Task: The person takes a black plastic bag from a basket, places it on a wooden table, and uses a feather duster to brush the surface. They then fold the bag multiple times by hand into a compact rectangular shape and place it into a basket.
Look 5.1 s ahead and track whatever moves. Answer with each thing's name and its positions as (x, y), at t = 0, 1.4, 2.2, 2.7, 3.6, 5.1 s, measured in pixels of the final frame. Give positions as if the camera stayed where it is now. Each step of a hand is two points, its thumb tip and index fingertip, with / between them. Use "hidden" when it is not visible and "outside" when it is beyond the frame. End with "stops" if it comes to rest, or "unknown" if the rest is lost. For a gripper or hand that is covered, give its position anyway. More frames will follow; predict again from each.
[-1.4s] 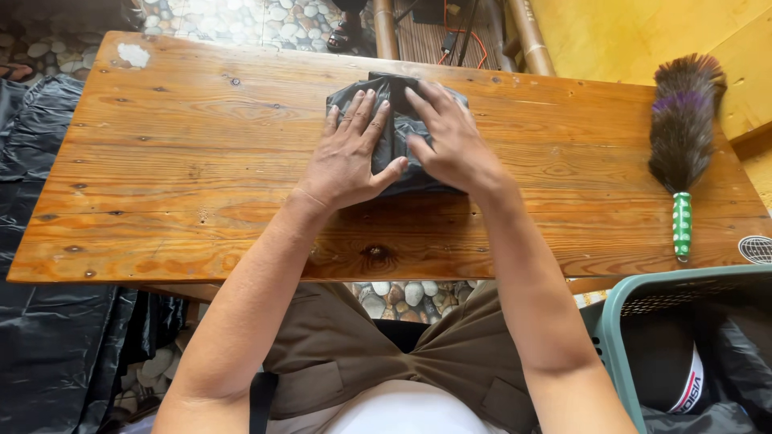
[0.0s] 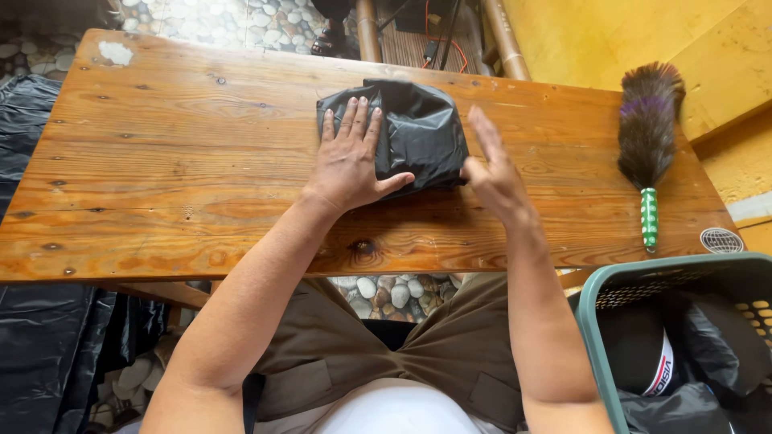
left hand: (415, 181)/(378, 112) (417, 181)/(377, 111) (419, 177)/(375, 110) (407, 145)/(375, 104) (403, 158)/(379, 109) (389, 153)/(376, 119)
right hand: (471, 171)/(467, 110) (401, 106)/(400, 74) (415, 146)/(406, 107) (390, 189)/(395, 144) (387, 81)/(395, 86) (434, 135)/(456, 135)

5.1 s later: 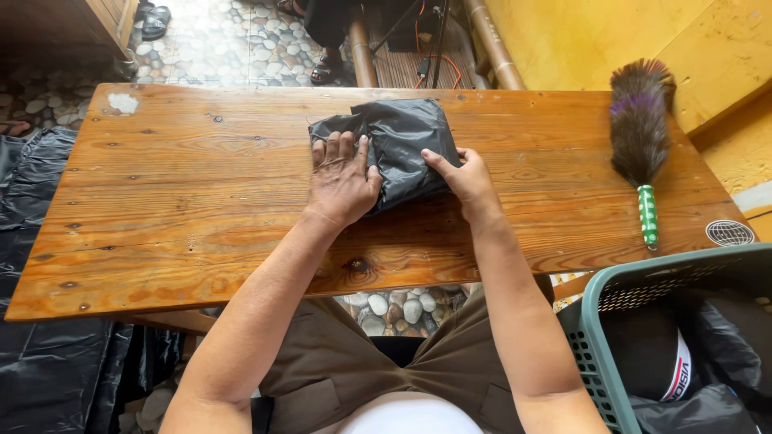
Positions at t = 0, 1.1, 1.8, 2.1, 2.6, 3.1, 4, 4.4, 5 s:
folded black plastic bag: (388, 151) (341, 141) (349, 144) (343, 142) (367, 142) (365, 144) (375, 158) (389, 166) (426, 137)
left hand: (378, 172)/(365, 140) (321, 94)/(329, 112) (353, 116)/(333, 127) (320, 94)/(336, 110) (346, 104)/(345, 119) (342, 104)/(331, 119) (367, 145)/(360, 121) (400, 183)/(380, 120) (389, 148)/(362, 104)
right hand: (419, 150)/(443, 148) (364, 194)/(349, 142) (380, 207)/(346, 164) (369, 212)/(339, 173) (359, 179)/(381, 149) (363, 194)/(386, 145) (384, 165)/(405, 125) (399, 199)/(396, 127) (460, 151)/(460, 138)

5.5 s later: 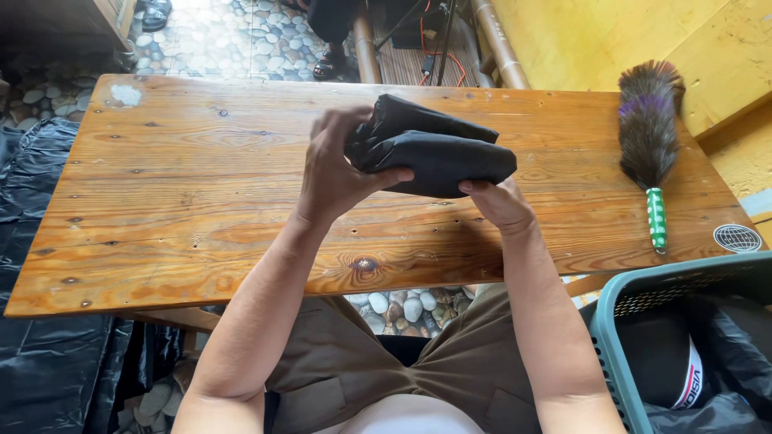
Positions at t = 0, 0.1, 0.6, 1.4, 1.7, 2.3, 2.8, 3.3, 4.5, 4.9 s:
folded black plastic bag: (429, 149) (431, 147) (431, 150) (430, 155) (429, 158) (421, 159) (415, 168) (418, 173) (434, 143) (438, 143)
left hand: (410, 177)/(371, 113) (413, 184)/(361, 125) (400, 181)/(380, 126) (396, 157)/(391, 127) (393, 147)/(393, 126) (376, 131)/(347, 100) (383, 128)/(366, 131) (386, 138)/(371, 135) (415, 170)/(388, 112) (416, 174)/(398, 132)
right hand: (456, 183)/(459, 154) (457, 183)/(460, 155) (460, 185)/(460, 163) (463, 181)/(461, 158) (460, 187)/(461, 156) (445, 180)/(443, 165) (429, 199)/(449, 125) (449, 177)/(459, 154) (436, 175)/(467, 130) (438, 172)/(469, 133)

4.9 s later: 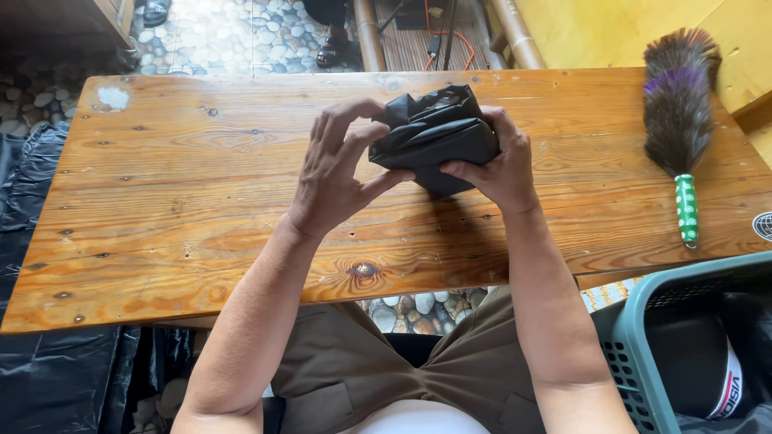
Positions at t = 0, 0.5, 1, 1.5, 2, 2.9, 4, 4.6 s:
folded black plastic bag: (435, 137) (435, 138) (441, 139) (437, 144) (434, 150) (403, 176) (385, 149) (386, 143)
left hand: (411, 174)/(387, 130) (412, 171)/(390, 133) (414, 174)/(394, 135) (407, 168)/(391, 151) (400, 171)/(387, 108) (407, 158)/(375, 155) (345, 101)/(341, 131) (333, 101)/(337, 134)
right hand: (438, 169)/(471, 124) (438, 166)/(472, 124) (442, 160)/(476, 126) (443, 162)/(471, 129) (439, 161)/(465, 133) (407, 175)/(420, 144) (423, 110)/(464, 69) (428, 117)/(441, 136)

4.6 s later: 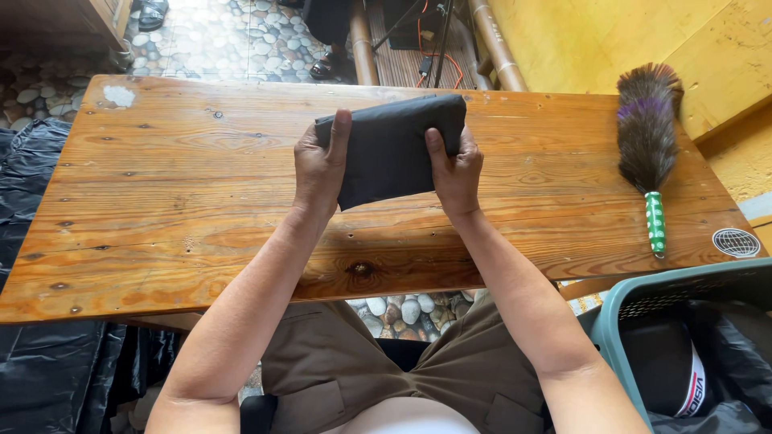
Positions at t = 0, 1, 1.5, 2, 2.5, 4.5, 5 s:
folded black plastic bag: (390, 149) (376, 174) (383, 178) (391, 167) (391, 167) hidden hidden
left hand: (344, 108)/(344, 138) (342, 114)/(348, 142) (353, 118)/(359, 147) (354, 130)/(328, 136) (363, 181)/(356, 187) outside outside
right hand: (429, 127)/(440, 146) (367, 138)/(371, 136) (364, 131)/(377, 143) (367, 115)/(384, 138) (368, 117)/(383, 142) unknown

